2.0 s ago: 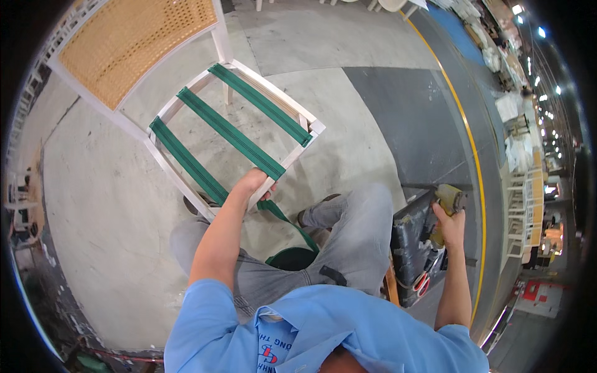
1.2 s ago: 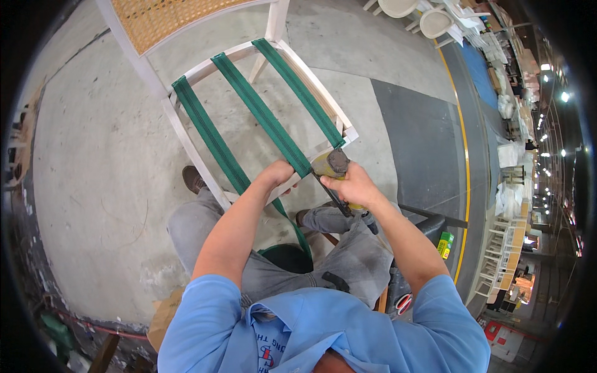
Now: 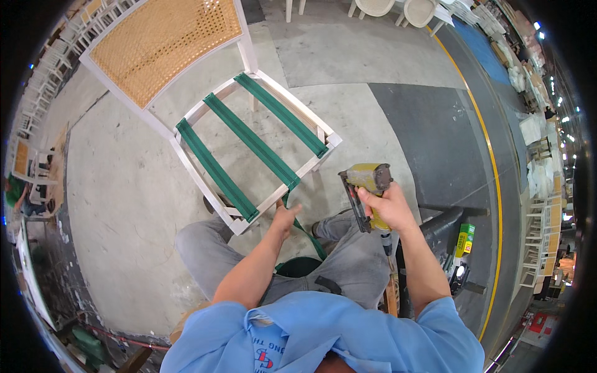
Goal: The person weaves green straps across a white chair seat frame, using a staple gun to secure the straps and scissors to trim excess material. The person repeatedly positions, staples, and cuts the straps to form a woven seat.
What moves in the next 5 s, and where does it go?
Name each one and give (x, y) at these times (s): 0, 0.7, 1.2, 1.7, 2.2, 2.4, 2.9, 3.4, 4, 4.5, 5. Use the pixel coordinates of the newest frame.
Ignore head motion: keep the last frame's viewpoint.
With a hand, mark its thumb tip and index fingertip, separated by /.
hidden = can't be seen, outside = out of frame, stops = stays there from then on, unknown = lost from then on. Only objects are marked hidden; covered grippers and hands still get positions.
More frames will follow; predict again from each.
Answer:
yellow pneumatic staple gun: (368, 188) (313, 174) (298, 177) (313, 181) (458, 266) (442, 271) (436, 274) stops
red-and-white handled scissors: (426, 305) (426, 305) (426, 305) (426, 305) (426, 305) (426, 303) (427, 299) (436, 266) (313, 207) (323, 207) (449, 287)
long green webbing strap: (295, 220) (278, 196) (278, 197) (279, 199) (287, 209) (282, 203) (275, 240) (273, 229) (271, 233) (264, 227) (289, 221)
left hand: (302, 204)/(280, 189) (268, 166)/(279, 165) (271, 167)/(282, 166) (273, 169)/(282, 170) (288, 184)/(290, 183) (283, 187)/(285, 186) (276, 217)/(277, 214) (271, 197)/(275, 204) (270, 201)/(274, 206) (256, 198)/(262, 199) (292, 209)/(284, 201)
right hand: (357, 190)/(358, 190) (307, 182)/(317, 180) (300, 187)/(311, 184) (319, 186)/(328, 185) (455, 246)/(449, 247) (441, 250)/(433, 252) (418, 302)/(425, 304) (427, 261)/(441, 243) (322, 209)/(310, 201) (319, 210)/(315, 194) (434, 286)/(445, 283)

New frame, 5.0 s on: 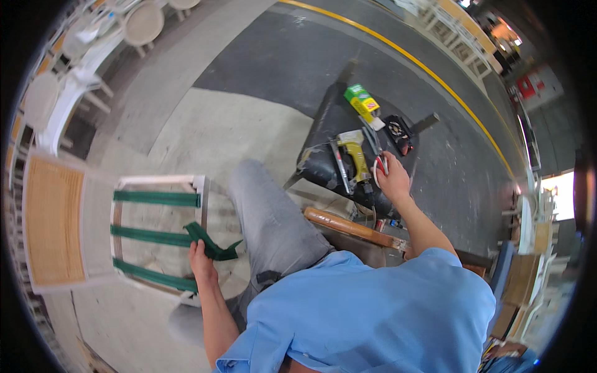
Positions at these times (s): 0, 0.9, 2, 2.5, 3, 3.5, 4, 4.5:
red-and-white handled scissors: (377, 157) (375, 191) hidden hidden hidden hidden hidden hidden
long green webbing strap: (211, 246) (129, 277) (141, 224) (159, 231) (195, 246) (174, 264) (172, 270) (172, 279)
left hand: (199, 238)/(196, 236) (80, 288)/(79, 274) (207, 254)/(197, 242) (194, 241)/(202, 229) (249, 266)/(237, 245) (133, 264)/(136, 253) (172, 271)/(174, 263) (159, 279)/(159, 279)
right hand: (376, 167)/(384, 153) (196, 273)/(193, 271) (79, 208)/(78, 211) (108, 201)/(107, 175) (152, 242)/(161, 249) (231, 264)/(237, 261) (160, 267)/(166, 264) (159, 272)/(152, 270)

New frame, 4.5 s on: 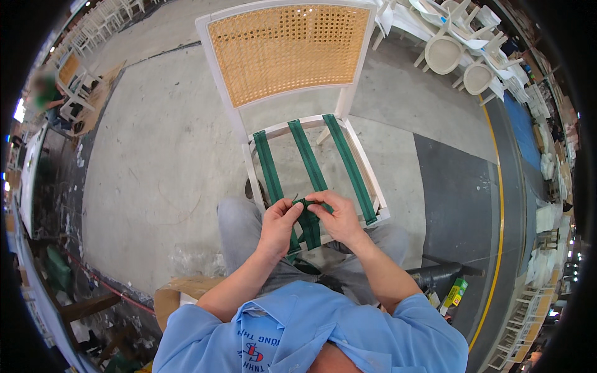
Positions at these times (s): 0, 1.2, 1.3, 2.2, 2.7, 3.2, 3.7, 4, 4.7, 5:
yellow pneumatic staple gun: (433, 301) hidden hidden (426, 306) (445, 278) (298, 128) (285, 127) stops
long green webbing strap: (309, 222) (298, 180) (297, 180) (299, 189) stops
left hand: (300, 205)/(298, 204) (281, 149)/(278, 135) (282, 150)/(278, 134) (281, 146)/(276, 128) (281, 145)/(276, 127) (283, 147)/(278, 129) (283, 148)/(279, 130) (282, 146)/(274, 139) (281, 147)/(277, 148) (280, 147)/(277, 146)
right hand: (312, 207)/(310, 198) (281, 129)/(282, 130) (281, 129)/(282, 130) (424, 305)/(427, 310) (436, 282)/(447, 272) (301, 125)/(303, 129) (280, 122)/(286, 128) (281, 122)/(286, 128) (276, 126)/(280, 130) (278, 126)/(283, 130)

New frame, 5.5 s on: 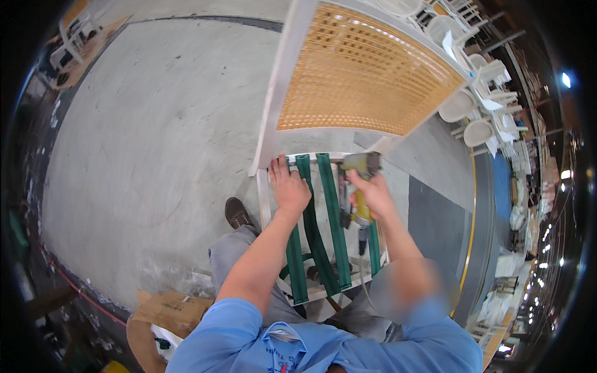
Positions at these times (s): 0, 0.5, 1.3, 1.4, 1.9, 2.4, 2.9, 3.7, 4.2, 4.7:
yellow pneumatic staple gun: (358, 185) (449, 336) (409, 337) stops
long green webbing strap: (313, 233) (321, 210) (312, 218) (311, 219) (312, 216) (306, 212) (310, 199) (308, 204) (290, 214) (288, 214)
left hand: (303, 180)/(296, 175) (320, 163)/(325, 166) (319, 266)/(325, 271) (319, 264)/(325, 268) (319, 251)/(325, 254) (319, 273)/(312, 266) (322, 255)/(332, 229) (325, 268)/(326, 247) (304, 246)/(311, 247) (313, 242)/(314, 239)
right hand: (350, 171)/(348, 175) (457, 324)/(450, 324) (437, 324)/(436, 322) (436, 323)/(436, 321) (364, 269)/(359, 264) (308, 255)/(309, 254) (315, 252)/(312, 250) (321, 218)/(306, 218) (316, 220)/(303, 219) (317, 225)/(305, 224)

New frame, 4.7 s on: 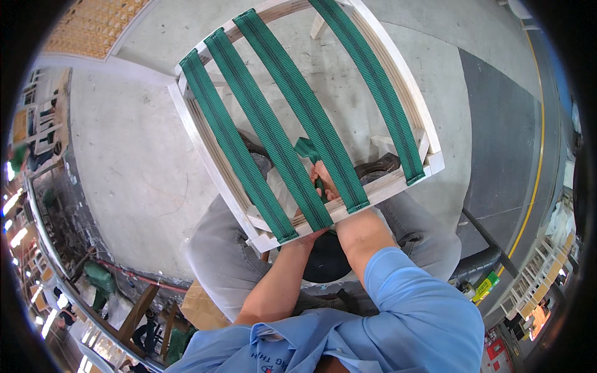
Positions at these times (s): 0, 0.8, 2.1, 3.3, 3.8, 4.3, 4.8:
yellow pneumatic staple gun: (465, 290) (465, 290) (352, 258) (400, 285) (359, 256) (347, 254) (449, 304)
long green webbing strap: (283, 154) (269, 123) (313, 128) (301, 167) (293, 169) (292, 168) (291, 164)
left hand: (318, 190)/(322, 182) (304, 168)/(312, 164) (324, 166)/(332, 161) (345, 247)/(356, 238) (300, 180)/(313, 185) (303, 178)/(314, 186) (307, 194)/(303, 190)
right hand: (336, 150)/(319, 153) (483, 292)/(480, 289) (333, 251)/(346, 242) (382, 273)/(386, 263) (338, 253)/(350, 238) (329, 251)/(341, 242) (450, 293)/(451, 280)

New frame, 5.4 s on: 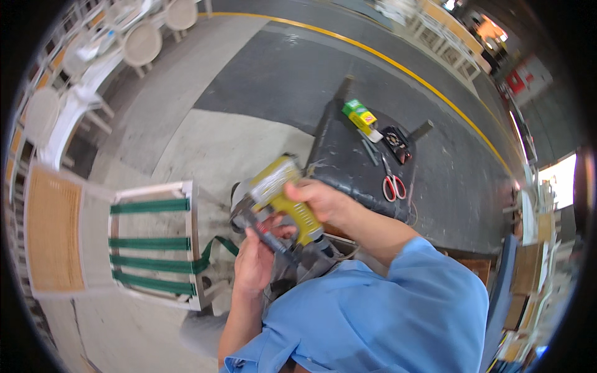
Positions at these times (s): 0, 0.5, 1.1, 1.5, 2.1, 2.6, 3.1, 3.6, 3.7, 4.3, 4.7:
yellow pneumatic staple gun: (282, 203) (297, 208) (264, 224) (238, 224) (240, 242) (211, 214) (215, 220) (220, 212) (217, 219) (197, 254) (196, 257)
long green webbing strap: (168, 266) (168, 266) (168, 266) (168, 266) (168, 266) (168, 266) (168, 266) (165, 264) (165, 264) (155, 273) (153, 274)
strip of metal staples: (369, 153) (369, 153) (298, 159) (238, 224) hidden hidden hidden hidden hidden hidden hidden
left hand: (245, 229)/(273, 219) (283, 230)/(289, 207) (279, 230)/(261, 213) (286, 236)/(257, 212) (226, 243)/(238, 228) (233, 258)/(227, 247) (201, 238)/(216, 234) (213, 257)/(211, 259) (215, 254)/(213, 254) (168, 264)/(176, 261) (168, 265)/(176, 261)
right hand: (293, 179)/(265, 195) (317, 164)/(319, 171) (321, 174)/(318, 168) (268, 227)/(259, 223) (228, 210)/(234, 240) (209, 188)/(211, 202) (214, 210)/(218, 212) (213, 221)/(215, 212) (209, 230)/(212, 220) (192, 267)/(197, 257) (193, 270)/(196, 260)

